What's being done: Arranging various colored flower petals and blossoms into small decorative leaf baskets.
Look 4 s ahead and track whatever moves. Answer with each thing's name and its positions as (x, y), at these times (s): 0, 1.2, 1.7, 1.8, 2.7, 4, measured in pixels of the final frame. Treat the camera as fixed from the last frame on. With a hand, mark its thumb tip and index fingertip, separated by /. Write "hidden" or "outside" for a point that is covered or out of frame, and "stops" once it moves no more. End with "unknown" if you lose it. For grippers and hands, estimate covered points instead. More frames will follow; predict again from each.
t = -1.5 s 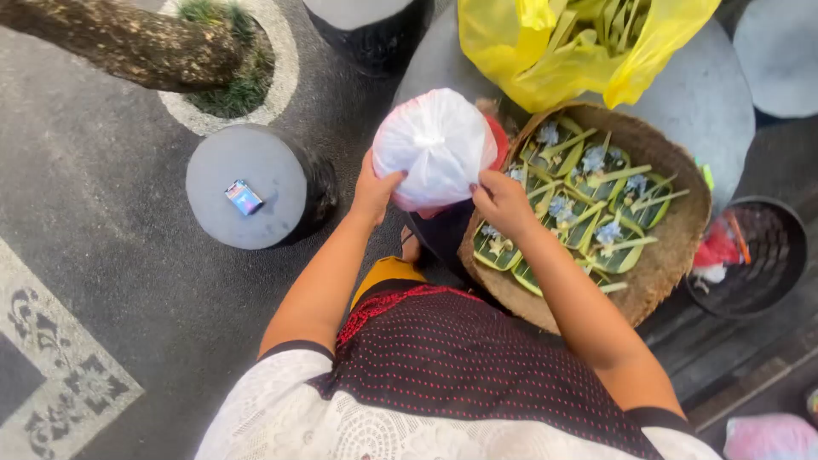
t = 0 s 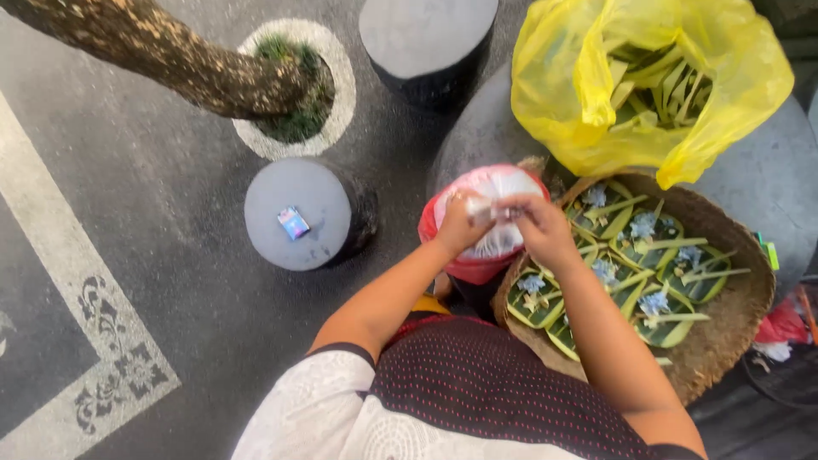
white plastic bag of pink petals: (488, 215) (521, 225) (527, 218) (524, 213) (528, 203) (528, 223)
pale lavender paper sheet: hidden hidden hidden hidden (527, 195) (536, 215)
left hand: (499, 223)/(498, 209) (504, 239)/(505, 231) (519, 256)/(516, 244) (513, 257)/(517, 245) (496, 253)/(514, 228) (482, 219)/(505, 172)
right hand: (520, 212)/(511, 202) (559, 218)/(551, 210) (565, 203)/(562, 191) (537, 231)/(523, 220) (533, 217)/(529, 207) (576, 221)/(573, 215)

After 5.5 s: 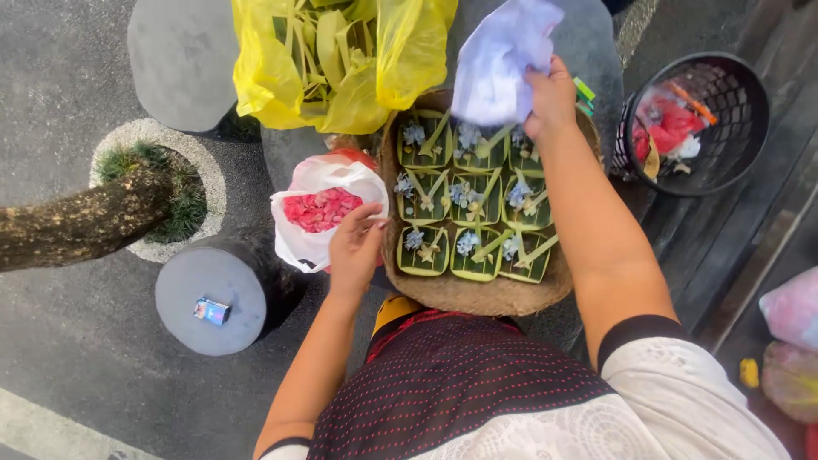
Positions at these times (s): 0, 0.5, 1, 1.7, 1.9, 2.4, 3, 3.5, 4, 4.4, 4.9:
white plastic bag of pink petals: (327, 211) (346, 199) (363, 192) (351, 196) (358, 198) (369, 195) (368, 194) (365, 198) (352, 193) (353, 194) (372, 182)
pinch of pink petals: hidden hidden hidden (377, 205) (453, 166) (472, 121) (460, 114) stops
pinch of pink petals: hidden hidden hidden hidden hidden hidden hidden hidden (408, 177) (510, 114) (514, 116)
left hand: (379, 228)/(376, 207) (327, 215)/(325, 207) (363, 220)/(351, 180) (341, 224)/(321, 198) (346, 235)/(320, 207) (353, 252)/(326, 211) (360, 233)/(334, 214) (347, 241)/(331, 208) (340, 237)/(309, 199) (331, 237)/(296, 198) (352, 230)/(313, 188)
right hand: (520, 69)/(524, 48) (414, 185)/(393, 179) (371, 182)/(360, 171) (383, 197)/(377, 192) (458, 162)/(454, 157) (483, 118)/(471, 105) (398, 188)/(387, 185) (368, 198)/(360, 193) (410, 173)/(407, 170) (518, 114)/(513, 105) (523, 114)/(519, 102)

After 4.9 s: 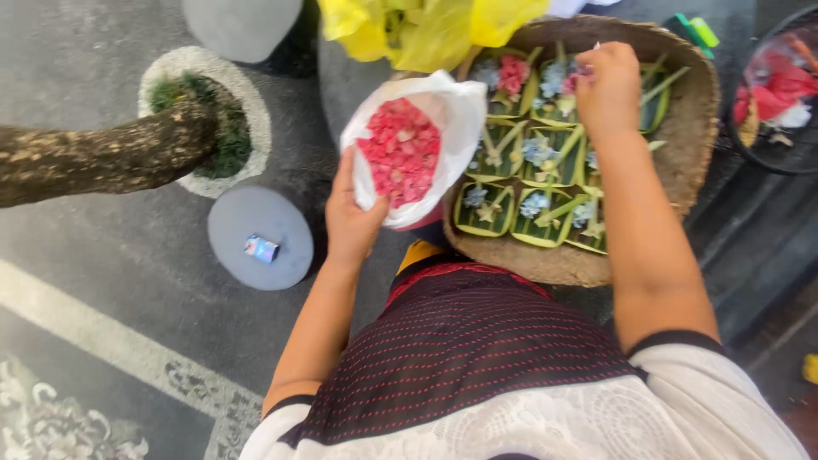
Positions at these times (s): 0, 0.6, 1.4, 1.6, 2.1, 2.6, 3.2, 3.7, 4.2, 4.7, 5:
white plastic bag of pink petals: (409, 147) (408, 156) (407, 153) (409, 155) (428, 144) (419, 148) (413, 144) (421, 143) stops
pinch of pink petals: hidden hidden (637, 86) (628, 84) (654, 79) stops
pinch of pink petals: hidden hidden hidden hidden hidden (421, 132) (508, 129) (501, 127) (508, 133) stops
left hand: (385, 197)/(347, 149) (392, 205)/(357, 149) (396, 202)/(356, 148) (396, 201)/(355, 150) (410, 196)/(373, 141) (404, 201)/(368, 142) (396, 193)/(355, 136) (401, 196)/(362, 140) (403, 196)/(366, 138) (409, 196)/(372, 137) (414, 197)/(380, 134)
right hand: (585, 79)/(583, 65) (398, 140)/(392, 132) (642, 94)/(643, 85) (631, 92)/(637, 85) (450, 149)/(441, 141) (422, 142)/(415, 134) (518, 134)/(516, 123) (517, 129)/(507, 119) (520, 133)/(517, 124) (401, 152)/(396, 147) (428, 147)/(422, 139)

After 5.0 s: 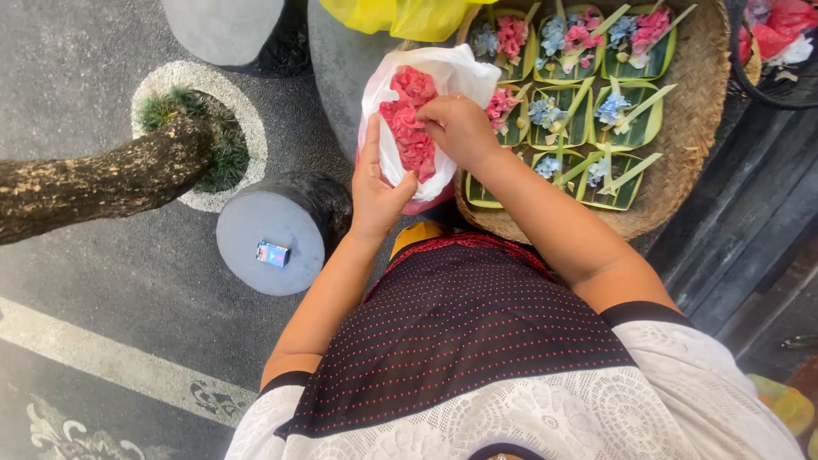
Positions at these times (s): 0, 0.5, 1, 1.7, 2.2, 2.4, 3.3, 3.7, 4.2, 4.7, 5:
white plastic bag of pink petals: (419, 121) (425, 117) (429, 115) (418, 124) (422, 126) (430, 124) (437, 119) (421, 124) (420, 126) (433, 121) (438, 116)
pinch of pink petals: (419, 121) (569, 98) stops
pinch of pink petals: hidden hidden hidden hidden (584, 114) (650, 103) stops
pinch of pink petals: hidden hidden hidden hidden hidden hidden hidden hidden (417, 128) (514, 166) (510, 159)
right hand: (426, 124)/(419, 117) (579, 102)/(577, 93) (589, 101)/(587, 91) (421, 113)/(410, 104) (581, 116)/(584, 111) (646, 108)/(647, 98) (452, 137)/(441, 131) (429, 120)/(420, 118) (428, 126)/(417, 119) (518, 168)/(511, 162) (521, 159)/(513, 153)

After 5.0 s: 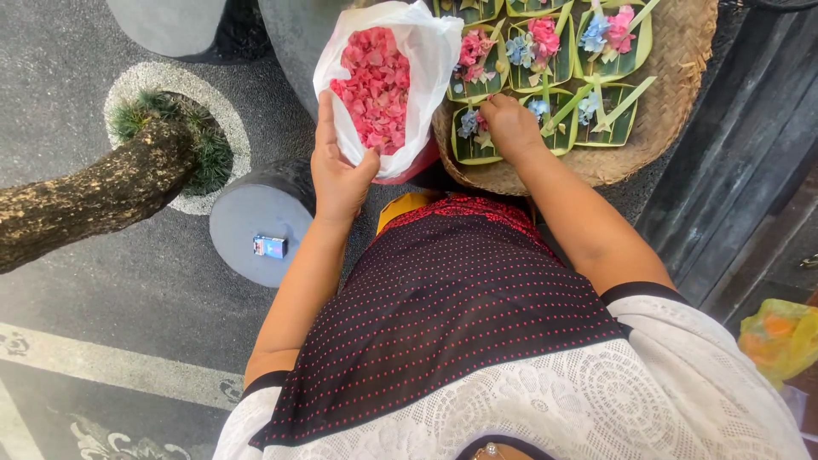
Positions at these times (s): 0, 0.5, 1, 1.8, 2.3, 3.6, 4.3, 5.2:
white plastic bag of pink petals: (383, 87) (382, 88) (384, 79) (380, 93) (396, 91) (373, 104) (381, 105) (374, 119)
pinch of pink petals: hidden hidden hidden (463, 100) (553, 113) (522, 131) stops
pinch of pink petals: hidden hidden hidden hidden hidden (408, 113) (607, 109) (591, 144)
left hand: (375, 150)/(325, 89) (372, 150)/(322, 92) (368, 153)/(317, 94) (375, 157)/(327, 95) (393, 156)/(347, 91) (368, 160)/(325, 100) (376, 159)/(321, 109) (354, 171)/(308, 116)
right hand: (493, 120)/(483, 115) (504, 114)/(495, 105) (340, 91)/(352, 79) (482, 96)/(469, 84) (559, 109)/(561, 106) (425, 118)/(414, 103) (612, 112)/(607, 108) (453, 130)/(456, 57)

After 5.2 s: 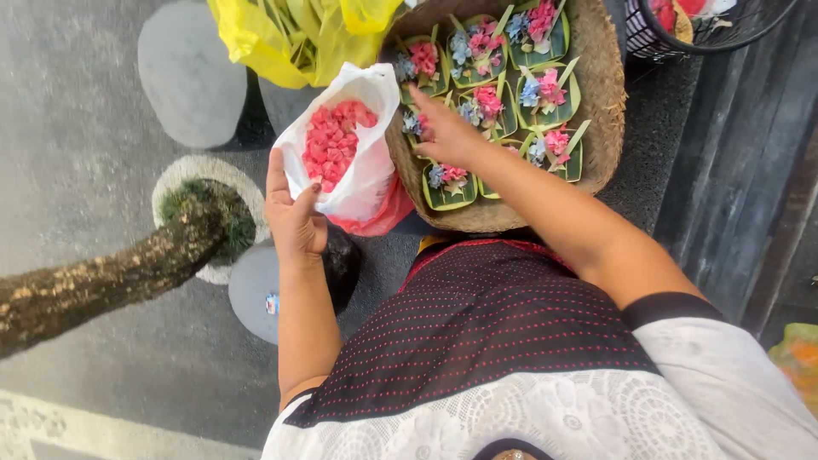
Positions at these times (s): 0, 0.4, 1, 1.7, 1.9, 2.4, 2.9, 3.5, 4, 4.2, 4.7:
white plastic bag of pink petals: (339, 143) (339, 193) (791, 237) (803, 302) stops
pinch of pink petals: (483, 42) (483, 42) (483, 42) (483, 42) (483, 42) (483, 42) outside (552, 45) stops
left hand: (320, 187)/(282, 145) (332, 251)/(285, 162) (684, 212)/(713, 147) (547, 160)/(544, 131) (524, 147)/(520, 124) (482, 30)/(480, 23) outside (489, 55)/(482, 49) (559, 119)/(556, 111) (559, 126)/(560, 115) (575, 113)/(579, 102)
right hand: (418, 149)/(411, 87) (378, 200)/(373, 133) outside outside (729, 104)/(729, 96) (507, 5)/(499, 0) outside (677, 8)/outside (804, 103)/(803, 98) (809, 104)/(791, 104) outside

